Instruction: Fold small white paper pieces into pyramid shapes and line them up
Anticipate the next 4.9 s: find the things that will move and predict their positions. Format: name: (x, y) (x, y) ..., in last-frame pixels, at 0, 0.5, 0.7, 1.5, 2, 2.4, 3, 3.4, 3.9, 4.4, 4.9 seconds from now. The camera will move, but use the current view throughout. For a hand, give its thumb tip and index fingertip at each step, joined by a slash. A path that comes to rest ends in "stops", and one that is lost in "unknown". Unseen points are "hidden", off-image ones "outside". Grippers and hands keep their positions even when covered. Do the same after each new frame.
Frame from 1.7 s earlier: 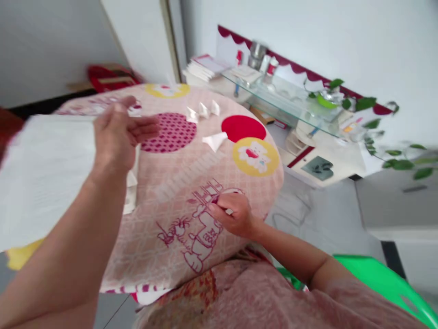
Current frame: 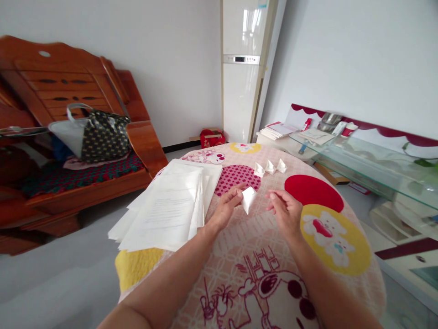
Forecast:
partly folded small white paper: (248, 198) (255, 203) (251, 195) (248, 203) (248, 203) (248, 205) (254, 204) (256, 205) (255, 204) (254, 207) (254, 210)
left hand: (245, 194)/(244, 202) (250, 195)/(250, 201) (239, 187)/(245, 186) (250, 203)/(251, 207) (250, 200)/(248, 202) (250, 197)/(246, 204) (261, 212)/(255, 201) (257, 205)/(248, 208) (253, 201)/(244, 206) (253, 203)/(253, 195) (256, 202)/(250, 204)
right hand: (271, 193)/(268, 192) (264, 202)/(261, 203) (258, 210)/(249, 213) (252, 220)/(242, 220) (253, 214)/(247, 213) (257, 211)/(254, 212) (261, 206)/(260, 208) (262, 205)/(262, 206) (262, 205)/(262, 206) (262, 208)/(264, 209) (261, 208)/(263, 214)

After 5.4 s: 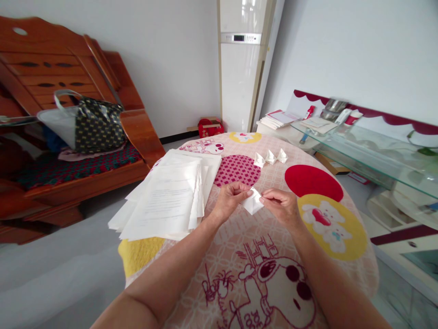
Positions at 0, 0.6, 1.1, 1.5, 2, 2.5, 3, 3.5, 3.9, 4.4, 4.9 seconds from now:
partly folded small white paper: (253, 201) (251, 200) (250, 200) (248, 196) (248, 200) (258, 207) (263, 201) (260, 199) (265, 197) (262, 199) (262, 201)
left hand: (256, 192)/(249, 196) (252, 189)/(246, 193) (252, 189)/(245, 193) (248, 186)/(243, 190) (250, 188)/(244, 193) (258, 197)/(254, 201) (257, 194)/(252, 200) (264, 199)/(259, 203) (263, 202)/(256, 209) (263, 198)/(256, 204) (255, 193)/(253, 204)
right hand: (261, 199)/(263, 206) (259, 198)/(261, 202) (254, 195)/(256, 202) (253, 197)/(252, 203) (253, 198)/(254, 204) (261, 195)/(263, 201) (267, 191)/(268, 195) (265, 191)/(266, 196) (270, 189)/(272, 195) (268, 190)/(269, 197) (266, 191)/(268, 196)

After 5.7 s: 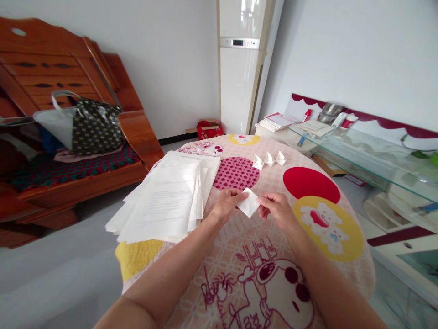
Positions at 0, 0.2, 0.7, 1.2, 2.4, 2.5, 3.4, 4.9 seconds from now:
partly folded small white paper: (248, 202) (248, 200) (249, 198) (255, 195) (245, 216) (245, 216) (245, 215) (248, 218)
left hand: (251, 193)/(242, 201) (250, 191)/(241, 199) (247, 190)/(241, 198) (249, 197)/(245, 201) (242, 214)/(249, 216) (240, 214)/(248, 216) (239, 213)/(241, 215) (245, 212)/(240, 215)
right hand: (257, 198)/(261, 206) (255, 198)/(257, 205) (247, 204)/(246, 206) (264, 192)/(264, 197) (251, 222)/(249, 224) (250, 224)/(248, 224) (252, 217)/(257, 226) (257, 214)/(261, 221)

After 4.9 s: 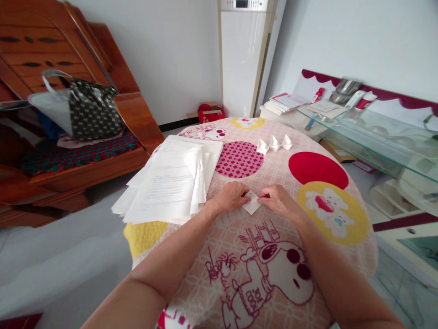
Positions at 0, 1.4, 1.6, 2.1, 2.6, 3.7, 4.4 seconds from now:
partly folded small white paper: (251, 203) (256, 198) (256, 198) (257, 198) (257, 192) (253, 192) (253, 202)
left hand: (248, 197)/(242, 200) (261, 188)/(252, 190) (263, 187)/(253, 188) (264, 187)/(252, 189) (260, 180)/(249, 183) (256, 179)/(245, 182) (262, 190)/(250, 192)
right hand: (260, 199)/(264, 206) (260, 190)/(263, 194) (260, 188)/(263, 193) (262, 188)/(264, 193) (271, 176)/(266, 182) (262, 189)/(264, 194) (258, 193)/(261, 197)

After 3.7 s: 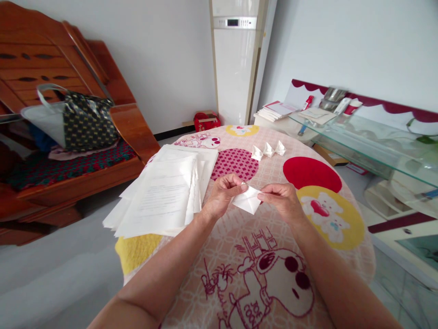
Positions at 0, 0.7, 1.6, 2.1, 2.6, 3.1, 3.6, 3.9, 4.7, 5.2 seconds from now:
partly folded small white paper: (248, 199) (249, 210) (259, 197) (259, 197) (260, 196) (257, 198) (252, 187) (249, 191) (247, 208) (248, 210)
left hand: (250, 187)/(240, 190) (257, 197)/(245, 199) (260, 199)/(256, 194) (259, 195)/(251, 198) (254, 190)/(254, 197) (255, 189)/(252, 192) (261, 197)/(257, 185) (249, 188)/(249, 182) (241, 201)/(235, 207) (239, 208)/(243, 208)
right hand: (257, 196)/(259, 201) (253, 201)/(256, 204) (263, 191)/(266, 194) (263, 191)/(266, 194) (265, 189)/(268, 192) (261, 190)/(264, 194) (259, 185)/(255, 192) (264, 184)/(263, 189) (253, 202)/(260, 208) (259, 208)/(254, 213)

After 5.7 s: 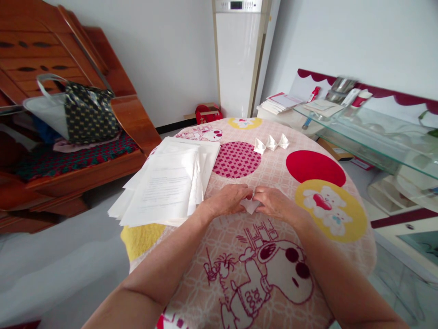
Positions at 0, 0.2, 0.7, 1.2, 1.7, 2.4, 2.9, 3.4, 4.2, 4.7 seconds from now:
partly folded small white paper: (250, 204) (250, 204) (251, 198) stops
left hand: (244, 207)/(249, 201) (244, 208)/(249, 202) (245, 203)/(247, 203) (243, 198)/(248, 197) (241, 198)/(243, 193) (243, 199)/(246, 187) (247, 198)/(251, 187) (238, 199)/(244, 189) (238, 197)/(241, 189) (238, 197)/(242, 193)
right hand: (257, 208)/(254, 208) (257, 207)/(258, 211) (259, 204)/(261, 212) (259, 199)/(260, 207) (259, 196)/(262, 202) stops

